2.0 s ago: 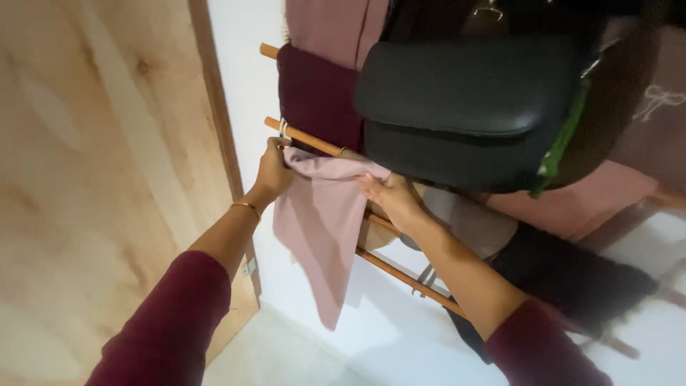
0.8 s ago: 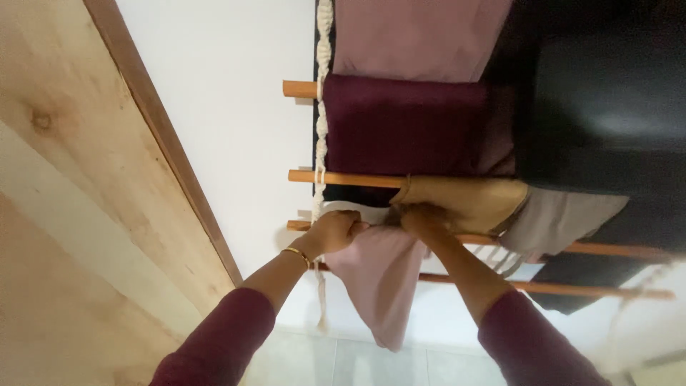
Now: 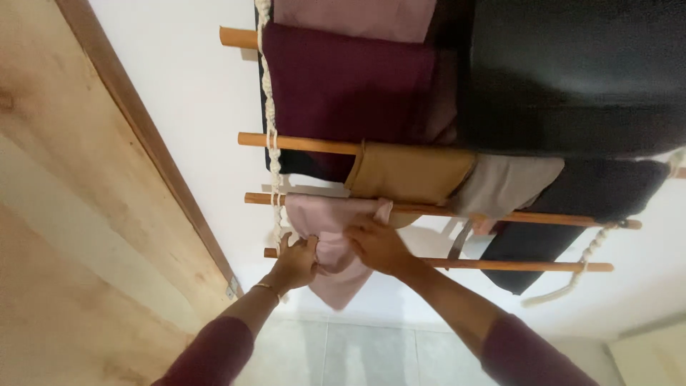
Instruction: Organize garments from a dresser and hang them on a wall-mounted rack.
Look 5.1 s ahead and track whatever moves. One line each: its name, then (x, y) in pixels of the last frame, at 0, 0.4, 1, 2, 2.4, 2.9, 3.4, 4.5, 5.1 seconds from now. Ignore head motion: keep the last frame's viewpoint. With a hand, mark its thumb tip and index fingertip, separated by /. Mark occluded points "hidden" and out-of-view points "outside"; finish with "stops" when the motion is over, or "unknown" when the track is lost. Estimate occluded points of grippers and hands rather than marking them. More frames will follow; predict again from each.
light pink scarf: (334, 238) (350, 230) (348, 229) (369, 235) (368, 254) stops
tan scarf: (409, 175) (409, 175) (409, 175) (409, 175) (439, 184) (460, 180) (434, 171) (386, 172) (364, 173)
left hand: (313, 263)/(315, 239) (325, 277)/(316, 239) (324, 270)/(325, 246) (358, 201)/(362, 191) (389, 213)/(399, 209) (392, 183)/(393, 165) (376, 126)/(345, 124) (323, 141)/(311, 126) (390, 155)/(388, 137)
right hand: (349, 237)/(346, 228) (358, 233)/(361, 223) (362, 255)/(365, 253) (439, 219)/(433, 215) (395, 224)/(392, 200) (431, 194)/(434, 182) (489, 145)/(493, 139) (451, 179)/(465, 139) (451, 183)/(467, 151)

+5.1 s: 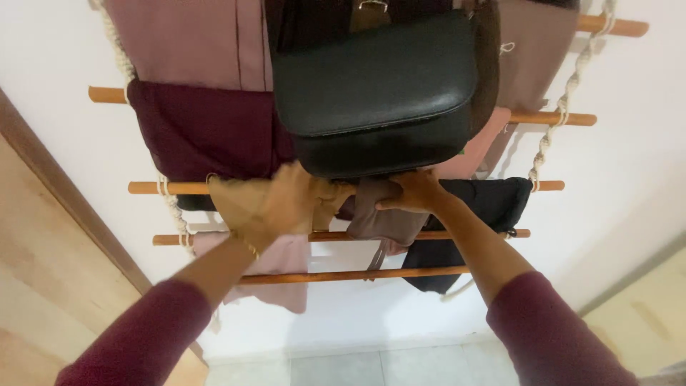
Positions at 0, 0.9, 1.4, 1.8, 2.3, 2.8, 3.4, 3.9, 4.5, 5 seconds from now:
tan scarf: (263, 204) (261, 208) (264, 200) (275, 200) (275, 203) (244, 194) (232, 207) (253, 214) (263, 221) (254, 219)
left hand: (315, 190)/(312, 175) (353, 194)/(350, 177) (345, 191)/(343, 186) (217, 183)/(187, 175) (241, 181)/(236, 186) (205, 160)/(199, 168) (268, 201)/(251, 197) (292, 201)/(292, 184) (278, 232)/(275, 195) (284, 238)/(299, 226)
right hand: (377, 210)/(390, 181) (378, 214)/(389, 181) (381, 214)/(390, 179) (389, 202)/(399, 181) (344, 198)/(342, 173) (295, 176)/(288, 153) (285, 205)/(299, 167) (303, 210)/(310, 185) (319, 197)/(330, 211) (295, 261)/(311, 227)

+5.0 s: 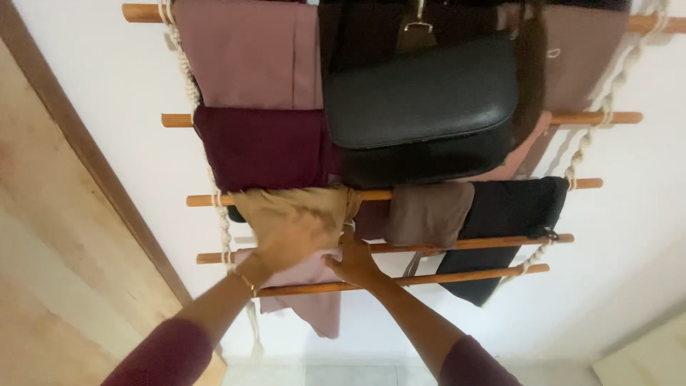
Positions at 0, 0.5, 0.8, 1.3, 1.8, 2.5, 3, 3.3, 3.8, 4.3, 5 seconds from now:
tan scarf: (295, 214) (296, 188) stops
left hand: (313, 235)/(328, 224) (340, 252)/(321, 253) (363, 272)/(360, 265) (659, 354)/(643, 336) outside outside outside outside outside outside outside
right hand: (324, 258)/(339, 225) (339, 267)/(351, 227) (422, 277)/(428, 247) outside outside outside outside outside outside outside outside

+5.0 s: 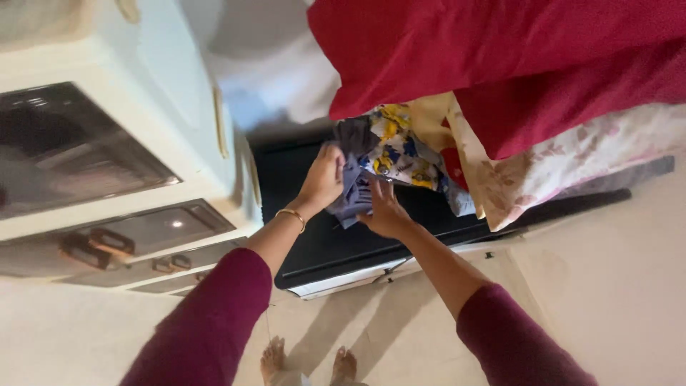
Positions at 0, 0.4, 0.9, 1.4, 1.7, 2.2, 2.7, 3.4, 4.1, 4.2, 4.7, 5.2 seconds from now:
slate purple-gray scarf: (352, 177) (320, 225) (139, 316) outside outside outside outside outside outside outside outside outside
left hand: (335, 168)/(337, 163) (292, 153)/(264, 129) outside unknown
right hand: (357, 216)/(369, 170) (330, 165)/(320, 153) (194, 204)/(189, 191) outside outside unknown

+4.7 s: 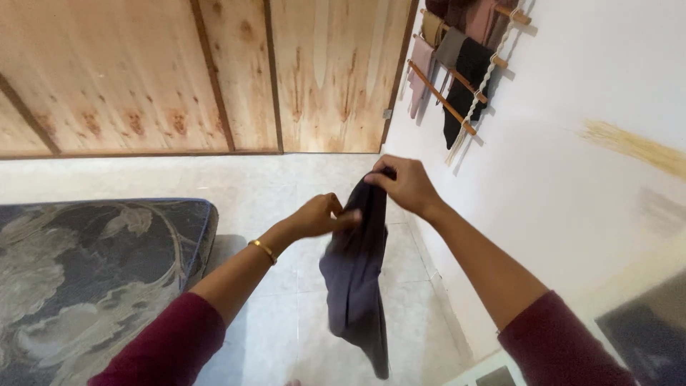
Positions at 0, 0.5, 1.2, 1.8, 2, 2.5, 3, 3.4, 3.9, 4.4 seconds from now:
slate purple-gray scarf: (357, 263) (353, 184) (354, 140) (359, 110) (341, 84) (356, 55) (379, 48) (370, 44) (380, 27) (413, 22)
left hand: (355, 210)/(341, 221) (303, 231)/(295, 225) (304, 120)/(297, 114) (308, 77)/(304, 80) (344, 49)/(354, 36) (359, 28)/(367, 24) (364, 32)/(364, 35) (363, 28)/(368, 19) outside (417, 4)/(421, 1)
right hand: (368, 180)/(373, 177) (403, 85)/(409, 85) (433, 97)/(437, 100) (370, 67)/(355, 53) (366, 49)/(363, 49) (375, 19)/(377, 19) (392, 14)/(393, 14) (403, 24)/(404, 21) (418, 0)/outside (433, 0)/outside

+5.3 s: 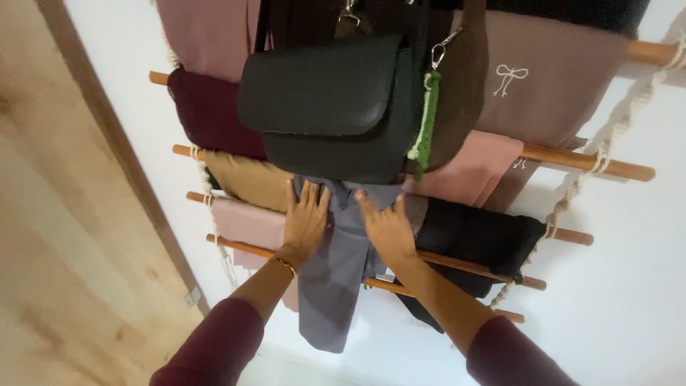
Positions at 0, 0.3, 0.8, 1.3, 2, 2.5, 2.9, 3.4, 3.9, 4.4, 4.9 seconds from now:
slate purple-gray scarf: (338, 257) (336, 242) (306, 248) (305, 279) (304, 258) (294, 259) (325, 271) (348, 246) (324, 265) (324, 265) hidden
left hand: (327, 219)/(324, 185) (332, 218)/(330, 201) (331, 241)/(326, 224) (323, 268)/(328, 244) (308, 248)/(309, 235) (307, 289)/(304, 264) (295, 294)/(293, 245) (281, 298)/(286, 257) (317, 288)/(321, 272) outside/(522, 384) outside
right hand: (381, 223)/(363, 190) (362, 246)/(343, 225) (333, 242)/(341, 229) (336, 232)/(349, 247) (336, 254)/(349, 231) (331, 249)/(333, 219) (326, 247)/(330, 273) (342, 281)/(354, 268) (357, 309)/(365, 306) outside outside

